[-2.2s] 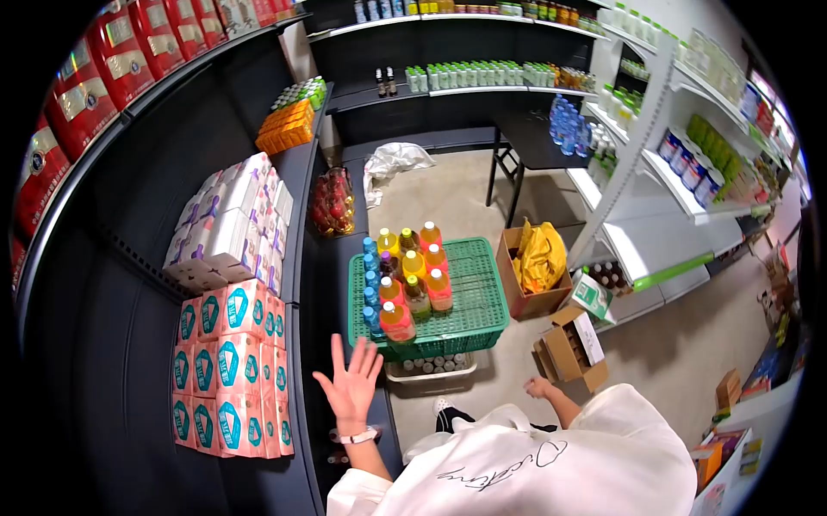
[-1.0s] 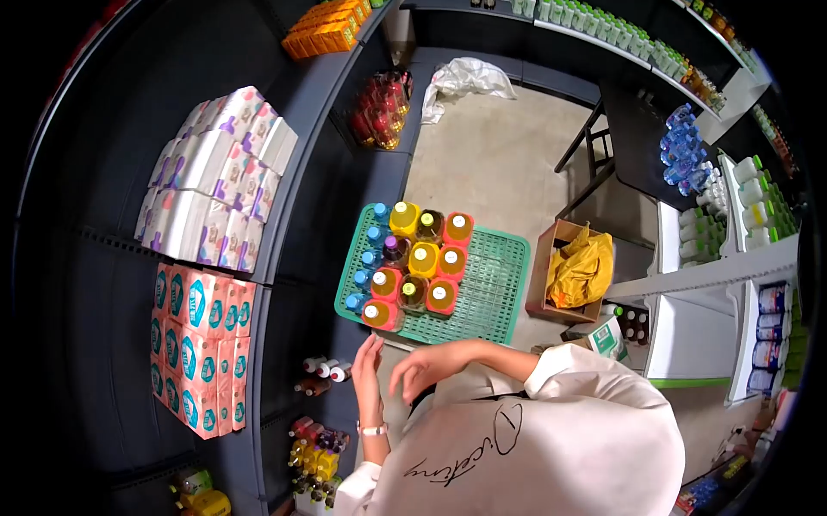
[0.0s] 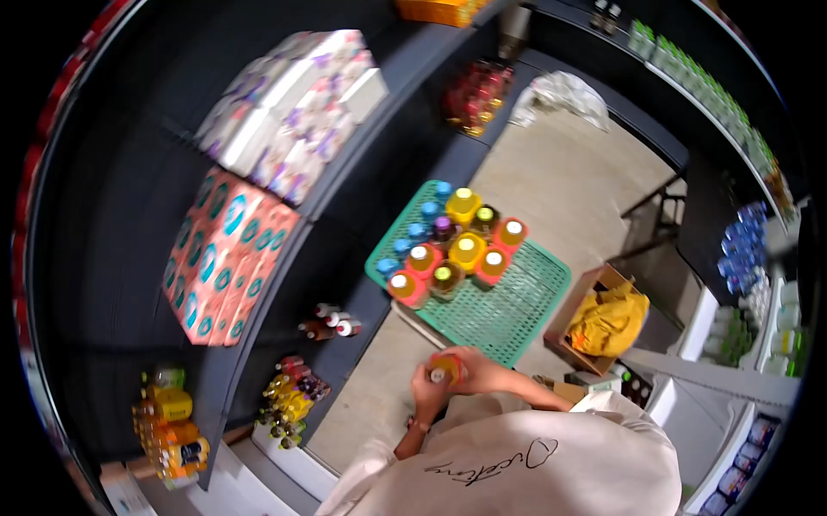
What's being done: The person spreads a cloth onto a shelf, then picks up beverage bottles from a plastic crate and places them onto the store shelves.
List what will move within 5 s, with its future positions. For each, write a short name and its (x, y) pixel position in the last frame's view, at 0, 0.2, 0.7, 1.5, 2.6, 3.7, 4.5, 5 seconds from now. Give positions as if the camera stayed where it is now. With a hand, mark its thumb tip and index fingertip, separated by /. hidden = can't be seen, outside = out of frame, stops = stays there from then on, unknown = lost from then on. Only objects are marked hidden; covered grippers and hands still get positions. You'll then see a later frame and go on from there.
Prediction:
pink-label tea bottle: (446, 372) (397, 432) outside (203, 437) (187, 413) stops
left hand: (450, 374)/(438, 373) (388, 456)/(374, 455) outside (210, 475)/(199, 472) (205, 438)/(191, 429) (270, 492)/(275, 481) (357, 502)/(368, 488) (405, 397)/(415, 378)
right hand: (451, 394)/(440, 362) (411, 451)/(377, 422) outside (193, 465)/(184, 442) (182, 436)/(169, 405) (274, 466)/(274, 460) (373, 460)/(373, 452) (427, 405)/(431, 398)

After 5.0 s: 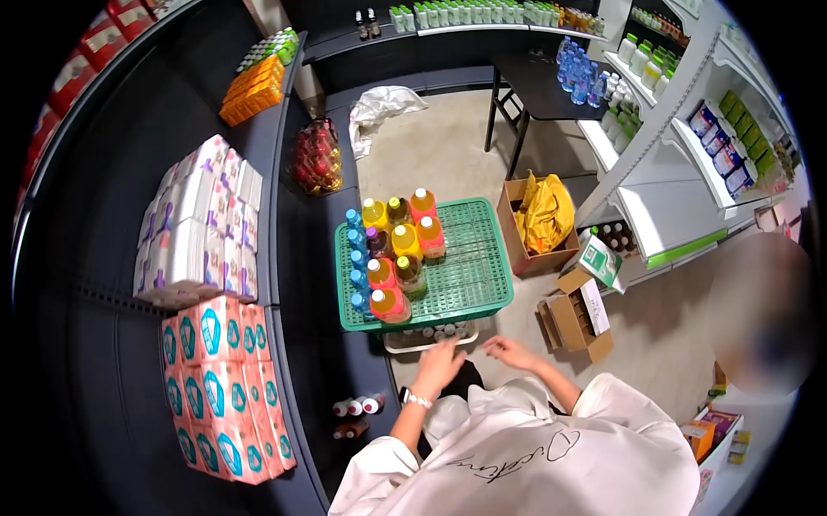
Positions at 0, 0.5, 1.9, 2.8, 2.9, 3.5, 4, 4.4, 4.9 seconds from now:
green-capped tea bottle: (411, 276) (411, 272) (464, 387) outside outside outside outside stops
left hand: (465, 356)/(456, 339) (411, 268)/(394, 259) (474, 393)/(472, 411) outside outside outside outside outside outside
right hand: (486, 351)/(483, 347) (473, 309)/(475, 292) (488, 399)/(458, 371) outside outside outside outside outside outside

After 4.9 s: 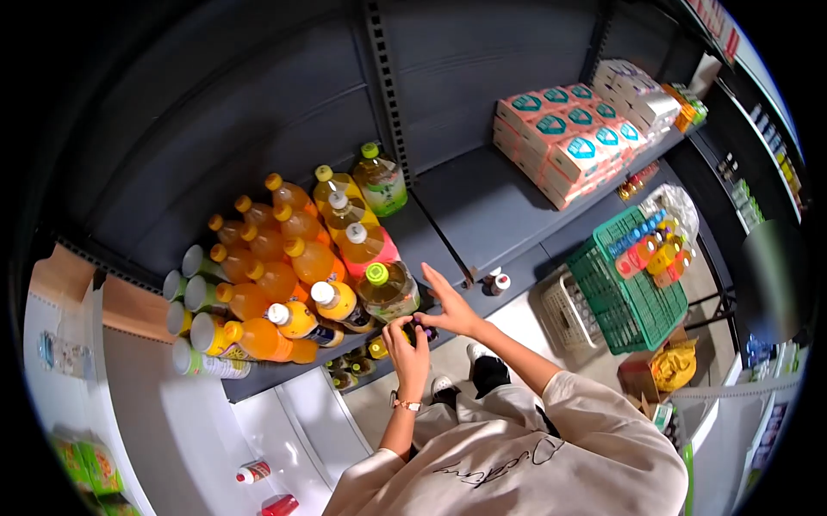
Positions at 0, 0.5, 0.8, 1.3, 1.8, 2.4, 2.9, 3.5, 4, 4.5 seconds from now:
pink-label tea bottle: (633, 261) (633, 261) (633, 261) (633, 261) (633, 261) (637, 264) (647, 323) (649, 357) (613, 392) (516, 323)
left hand: (420, 328)/(409, 321) (490, 412)/(483, 396) (539, 404)/(533, 387) (618, 395)/(618, 379) (645, 344)/(640, 333) (655, 261)/(654, 253) (668, 314)/(663, 311) (685, 349)/(679, 350) (650, 417)/(644, 422) (573, 366)/(551, 355)
right hand: (423, 315)/(426, 265) (544, 415)/(549, 415) (566, 418)/(566, 418) (620, 411)/(618, 410) (626, 404)/(621, 408) (657, 289)/(658, 282) (670, 322)/(666, 299) (665, 364)/(659, 337) (633, 412)/(624, 376) (551, 346)/(535, 297)

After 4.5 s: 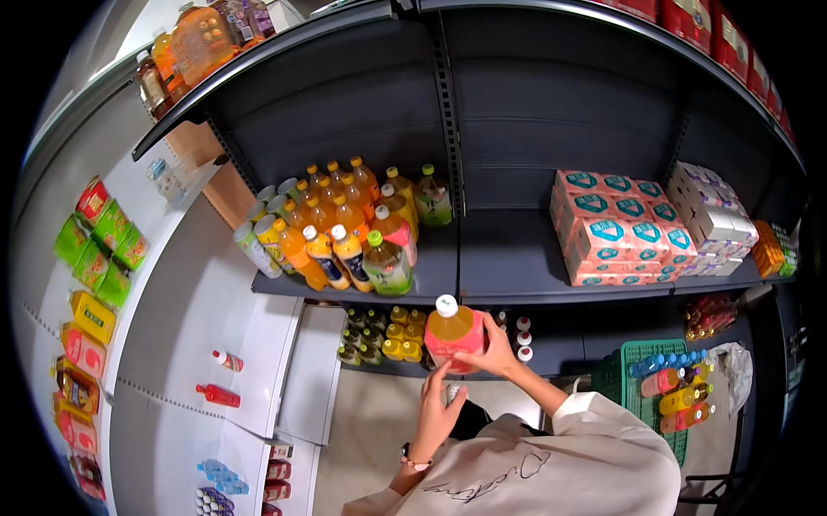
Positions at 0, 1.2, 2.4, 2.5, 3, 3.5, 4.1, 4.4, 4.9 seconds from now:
pink-label tea bottle: (454, 334) (431, 217) stops
pink-label tea bottle: (678, 421) (678, 421) (678, 421) (678, 421) (678, 421) (682, 418) (598, 474) (549, 459) (455, 443)
left hand: (465, 388)/(449, 361) (475, 279)/(462, 261) outside (521, 489)/(527, 501) (660, 477)/(659, 467) (687, 449)/(688, 435) (614, 486)/(618, 460) (566, 479)/(559, 450) (477, 462)/(439, 439)
right hand: (455, 356)/(469, 312) (434, 228)/(450, 202) (553, 478)/(552, 474) (564, 490)/(563, 488) (623, 490)/(622, 489) (695, 417)/(702, 411) (618, 476)/(622, 467) (566, 475)/(578, 463) (486, 470)/(477, 423)

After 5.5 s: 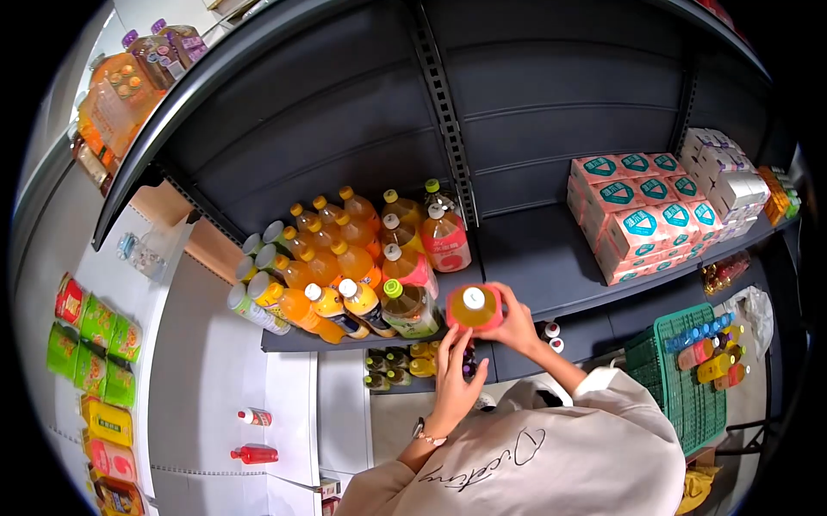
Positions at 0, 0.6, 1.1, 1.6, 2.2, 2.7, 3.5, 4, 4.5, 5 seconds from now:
pink-label tea bottle: (474, 308) (450, 265) stops
yellow-label tea bottle: (716, 368) (716, 368) (716, 368) (716, 368) (716, 368) (716, 368) (714, 389) (645, 501) outside outside
left hand: (486, 362)/(468, 329) (502, 341)/(502, 328) (520, 424)/(522, 408) (568, 509)/(561, 493) outside/(627, 509) (690, 494)/(691, 480) (708, 417)/(713, 387) (656, 508)/(651, 490) outside/(624, 514) outside
right hand: (472, 333)/(490, 283) (453, 289)/(470, 236) (480, 319)/(489, 286) (574, 478)/(569, 473) (626, 486)/(624, 480) (689, 457)/(689, 451) (715, 404)/(721, 392) (669, 502)/(665, 489) outside/(629, 507) outside/(572, 515)

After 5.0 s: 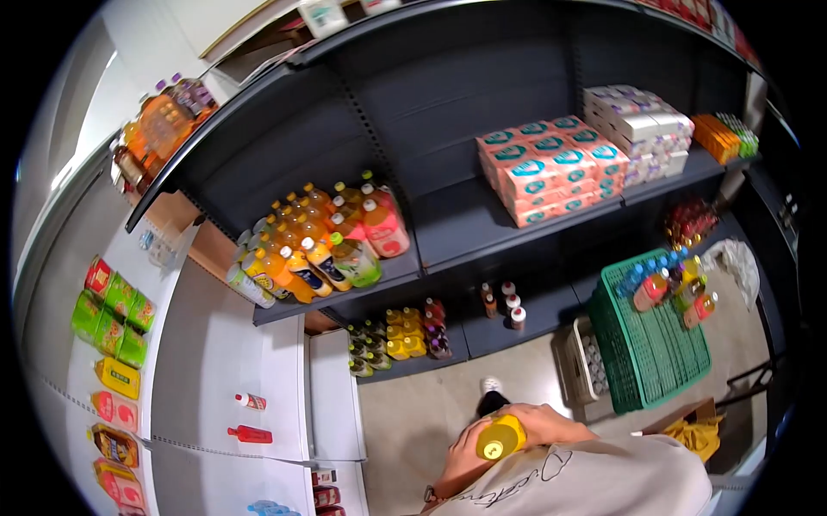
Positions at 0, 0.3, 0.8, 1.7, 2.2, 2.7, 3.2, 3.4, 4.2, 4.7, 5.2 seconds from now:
yellow-label tea bottle: (500, 437) (447, 383) (387, 253) stops
pink-label tea bottle: (699, 310) (699, 310) (699, 310) (699, 310) (699, 310) (699, 310) (699, 310) (699, 310) (699, 310) (699, 309) (642, 387)
left hand: (499, 449)/(487, 420) (449, 396)/(431, 364) (401, 285)/(382, 273) (420, 303)/(414, 298) (433, 340)/(437, 339) outside/(410, 486) outside outside (747, 363)/(743, 367) (704, 332)/(699, 328) (660, 385)/(651, 359)
right hand: (510, 445)/(499, 415) (456, 387)/(444, 357) (396, 269)/(391, 236) (400, 273)/(408, 246) (424, 273)/(430, 259) (511, 405)/(511, 400) (548, 433)/(549, 429) (559, 437)/(561, 433) (668, 400)/(671, 397) (707, 301)/(714, 293) (659, 371)/(662, 359)

